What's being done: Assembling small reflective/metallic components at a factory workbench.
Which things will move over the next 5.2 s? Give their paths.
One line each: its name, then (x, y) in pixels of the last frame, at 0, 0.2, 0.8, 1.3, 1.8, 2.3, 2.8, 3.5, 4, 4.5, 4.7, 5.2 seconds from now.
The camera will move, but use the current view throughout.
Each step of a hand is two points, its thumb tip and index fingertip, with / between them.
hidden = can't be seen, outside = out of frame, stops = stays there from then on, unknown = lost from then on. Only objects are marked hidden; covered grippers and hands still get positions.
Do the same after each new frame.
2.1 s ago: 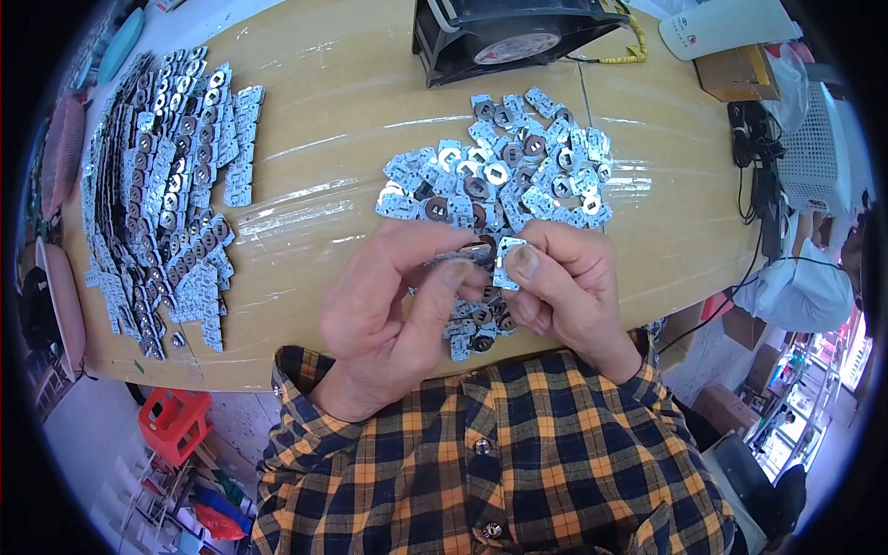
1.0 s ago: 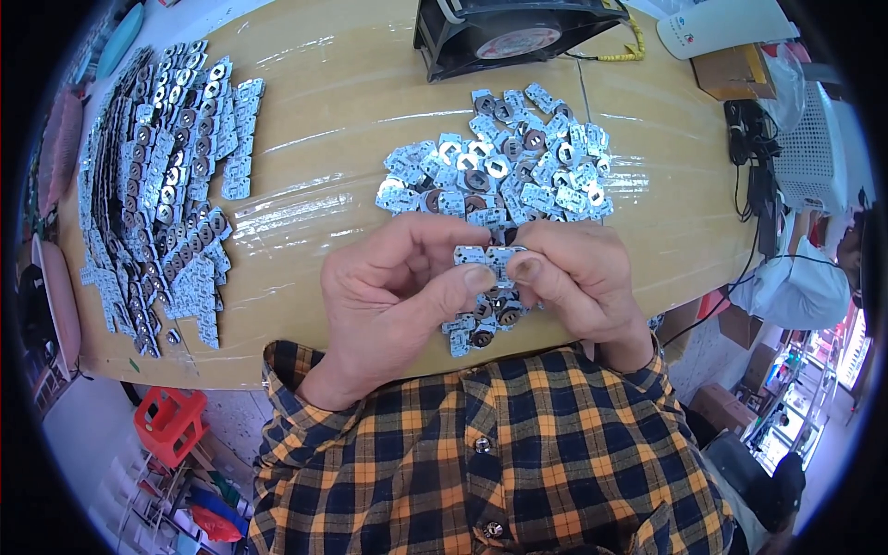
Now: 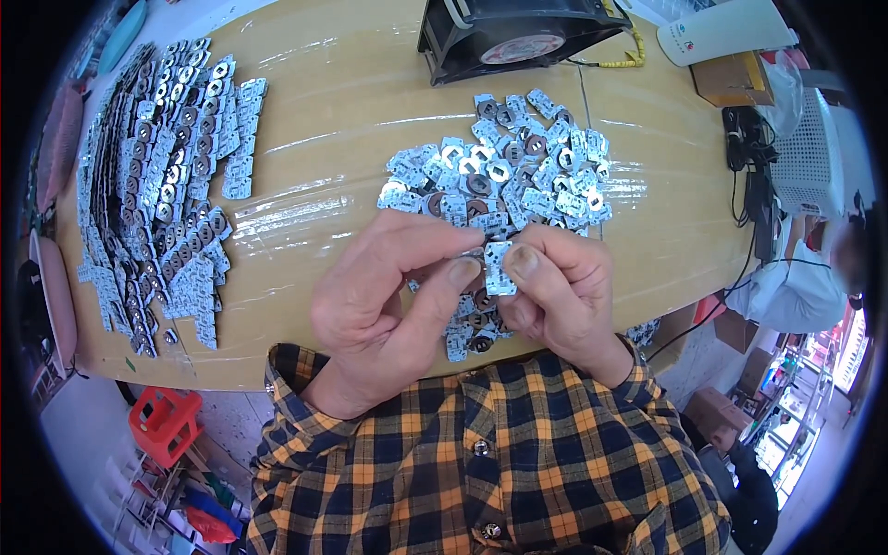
short pale-blue circuit board strip: (469, 255) (479, 271) (468, 257) (403, 262) (409, 231) (448, 254) (492, 281) (501, 299) (509, 268) hidden hidden hidden
small pale-blue circuit board: (499, 268) (507, 246) (500, 262) hidden hidden hidden hidden hidden hidden hidden hidden hidden
left hand: (453, 263)/(461, 235) (467, 281)/(478, 256) (458, 267)/(457, 237) (396, 263)/(407, 246) (412, 226)/(410, 207) (449, 255)/(453, 241) (479, 293)/(491, 268) (477, 304)/(498, 282) (494, 297)/(482, 272) (284, 265)/(242, 252) (225, 293)/(195, 280) (230, 286)/(194, 270)
right hand: (512, 252)/(509, 296) (524, 230)/(518, 277) (519, 238)/(510, 284) (456, 250)/(475, 266) (473, 273)/(490, 270) (518, 254)/(515, 262) (496, 290)/(493, 299) (518, 268)/(526, 314) (532, 243)/(522, 293) (614, 195)/(595, 228) (604, 189)/(586, 224) (615, 196)/(595, 235)

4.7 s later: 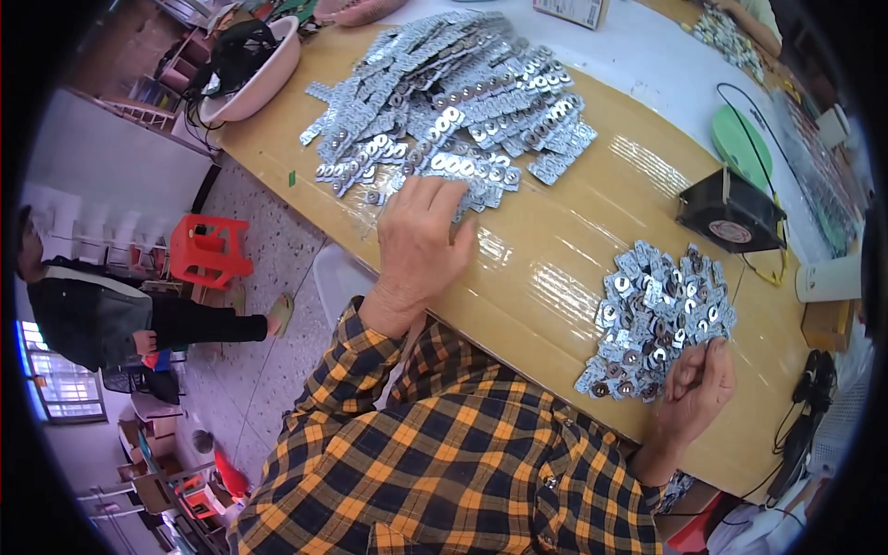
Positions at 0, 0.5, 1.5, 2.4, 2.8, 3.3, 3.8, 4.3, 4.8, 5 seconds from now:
pale-blue circuit board strip: (446, 208) (452, 205) (447, 231) (454, 236) (454, 250) (456, 244) (481, 238) (432, 231) (451, 236) (455, 242)
left hand: (466, 219)/(464, 190) (470, 219)/(457, 185) (450, 231)/(443, 212) (468, 241)/(452, 226) (461, 249)/(449, 235) (464, 247)/(454, 232) (470, 251)/(464, 229) (446, 234)/(435, 209) (452, 243)/(446, 225) (456, 249)/(450, 233)
right hand: (724, 341)/(702, 359) (728, 347)/(703, 368) (733, 322)/(713, 343) (734, 299)/(715, 317) (732, 304)/(715, 321) (731, 307)/(710, 326) (711, 323)/(705, 334) (721, 314)/(696, 329) stops

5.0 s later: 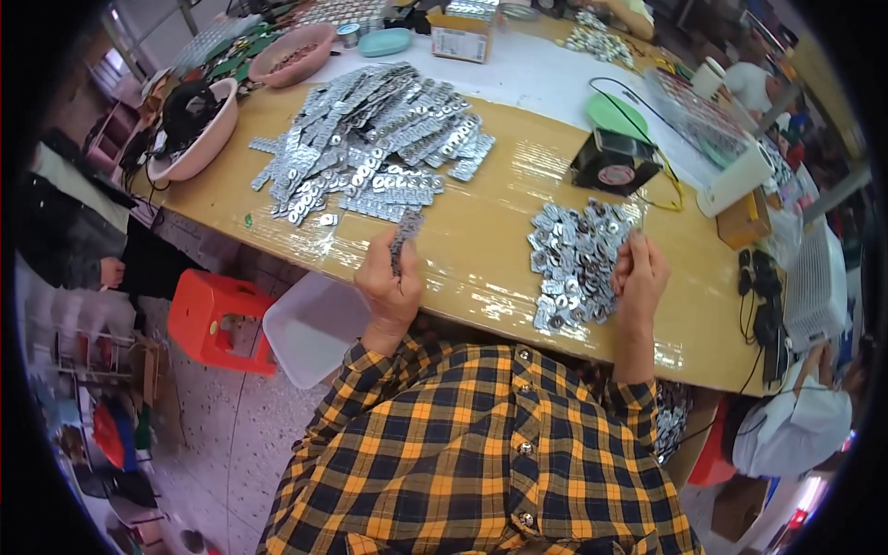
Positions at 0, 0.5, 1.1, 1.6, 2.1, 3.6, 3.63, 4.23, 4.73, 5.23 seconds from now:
pale-blue circuit board strip: (405, 236) (501, 220) (542, 212) (543, 235) (566, 256) hidden hidden (562, 252) (563, 240) (565, 243)
silver coin cell battery: hidden hidden (592, 265) (587, 265) hidden (609, 244) (610, 242) hidden hidden hidden
left hand: (406, 243)/(399, 231) (502, 220)/(503, 206) (545, 203)/(535, 195) (547, 230)/(534, 210) (571, 268)/(570, 264) (564, 238)/(582, 223) (563, 237)/(580, 223) (571, 252)/(576, 244) (578, 248)/(581, 235) (571, 243)/(582, 228)
right hand: (636, 233)/(624, 253) (606, 250)/(593, 275) (597, 264)/(584, 289) (587, 262)/(581, 279) (595, 259)/(597, 274) (609, 240)/(605, 258) (611, 239)/(608, 258) (593, 254)/(590, 271) (606, 236)/(604, 268) (601, 240)/(596, 264)

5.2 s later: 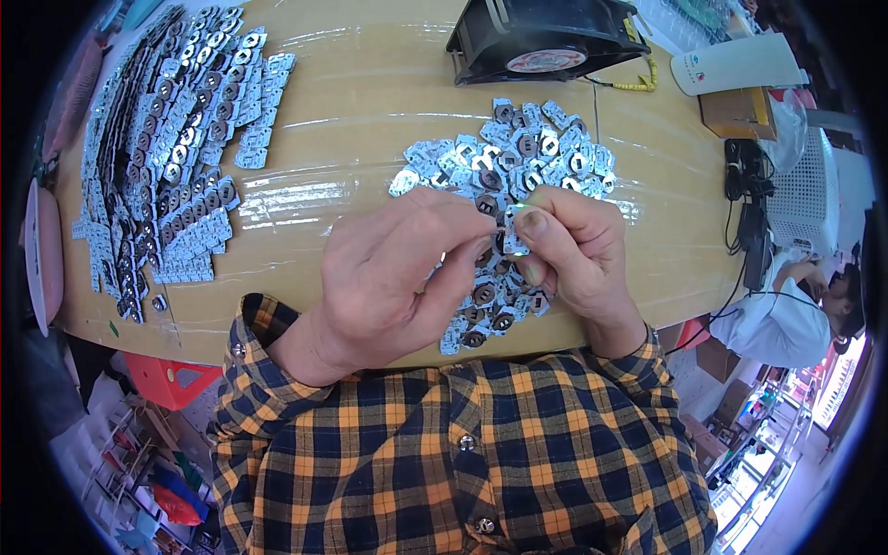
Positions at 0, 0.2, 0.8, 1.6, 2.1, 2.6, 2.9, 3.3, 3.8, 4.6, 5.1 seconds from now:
pale-blue circuit board strip: (453, 252) (455, 251) (461, 248) hidden hidden (459, 209) (458, 228) (470, 231) (475, 223) (484, 209) (480, 213)
silver coin cell battery: hidden hidden hidden hidden hidden hidden (514, 232) hidden hidden hidden (528, 219)
left hand: (467, 239)/(481, 225) (468, 245)/(483, 235) (469, 251)/(492, 232) (473, 245)/(482, 220) (470, 244)/(488, 222) (446, 216)/(463, 183) (460, 239)/(485, 211) (467, 246)/(480, 219) (474, 249)/(493, 223) (468, 222)/(486, 192) (463, 235)/(475, 208)
right hand: (526, 213)/(522, 249) (524, 214)/(516, 246) (522, 234)/(530, 244) (532, 216)/(529, 260) (527, 216)/(526, 253) (544, 205)/(534, 230) (505, 242)/(514, 245) (499, 251)/(514, 250) (530, 222)/(528, 261) (524, 210)/(524, 213) (516, 227)/(531, 237)

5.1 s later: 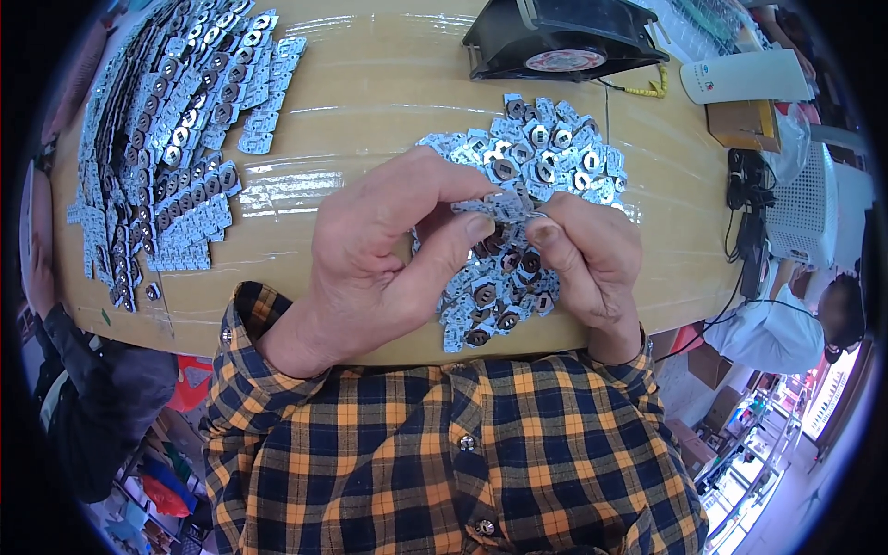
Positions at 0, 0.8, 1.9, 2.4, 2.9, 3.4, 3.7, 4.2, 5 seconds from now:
pale-blue circuit board strip: (493, 210) (495, 238) (500, 226) (507, 224) (506, 242) (526, 265) (528, 241) hidden hidden
pale-blue circuit board strip: (193, 225) (193, 225) (193, 225) (193, 225) (193, 225) (193, 225) (193, 225) (193, 225) (396, 228)
silver coin cell battery: (538, 218) (542, 234) hidden (537, 224) (534, 243) hidden hidden hidden (550, 236)
left hand: (474, 232)/(489, 204) (478, 253)/(490, 231) (480, 236)/(491, 220) (485, 231)/(493, 214) (492, 245)/(499, 226) (502, 264)/(515, 245) (508, 265)/(500, 237) (386, 225)/(380, 190) (434, 222)/(413, 182)
right hand: (527, 226)/(540, 236) (546, 238)/(539, 254) (537, 215)/(540, 258) (525, 231)/(535, 242) (541, 245)/(528, 258) (549, 238)/(525, 276) (554, 221)/(525, 256) (638, 177)/(614, 211) (562, 226)/(551, 258)

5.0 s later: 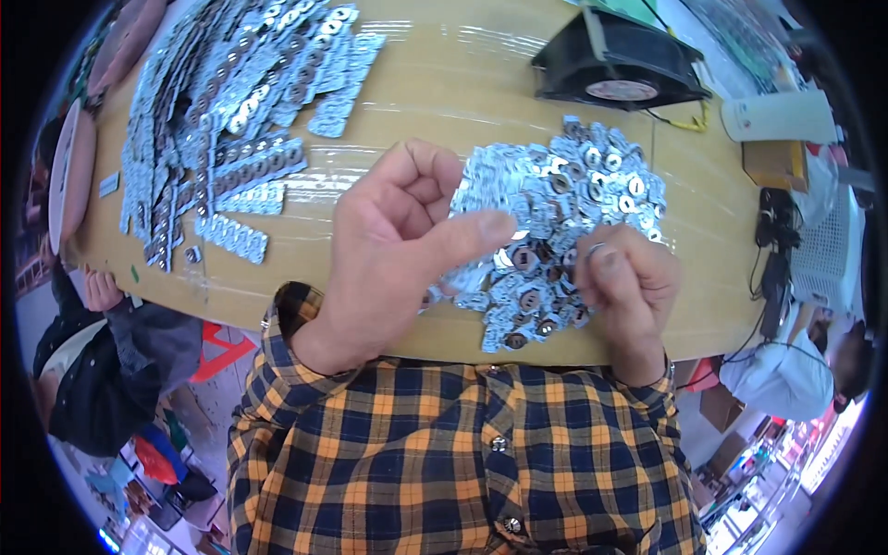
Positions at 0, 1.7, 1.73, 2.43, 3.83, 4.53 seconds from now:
pale-blue circuit board strip: (479, 215) hidden hidden (532, 243) (547, 260) (572, 249)
left hand: (505, 219)/(486, 181) (544, 258)/(560, 235) (543, 259)/(562, 237) (538, 261)/(557, 239) (555, 272)/(555, 252) (547, 252)/(569, 233)
right hand: (610, 242)/(596, 272) (602, 243)/(590, 279) (601, 244)/(589, 280) (603, 233)/(590, 263) (593, 244)/(572, 277) (596, 238)/(583, 265)

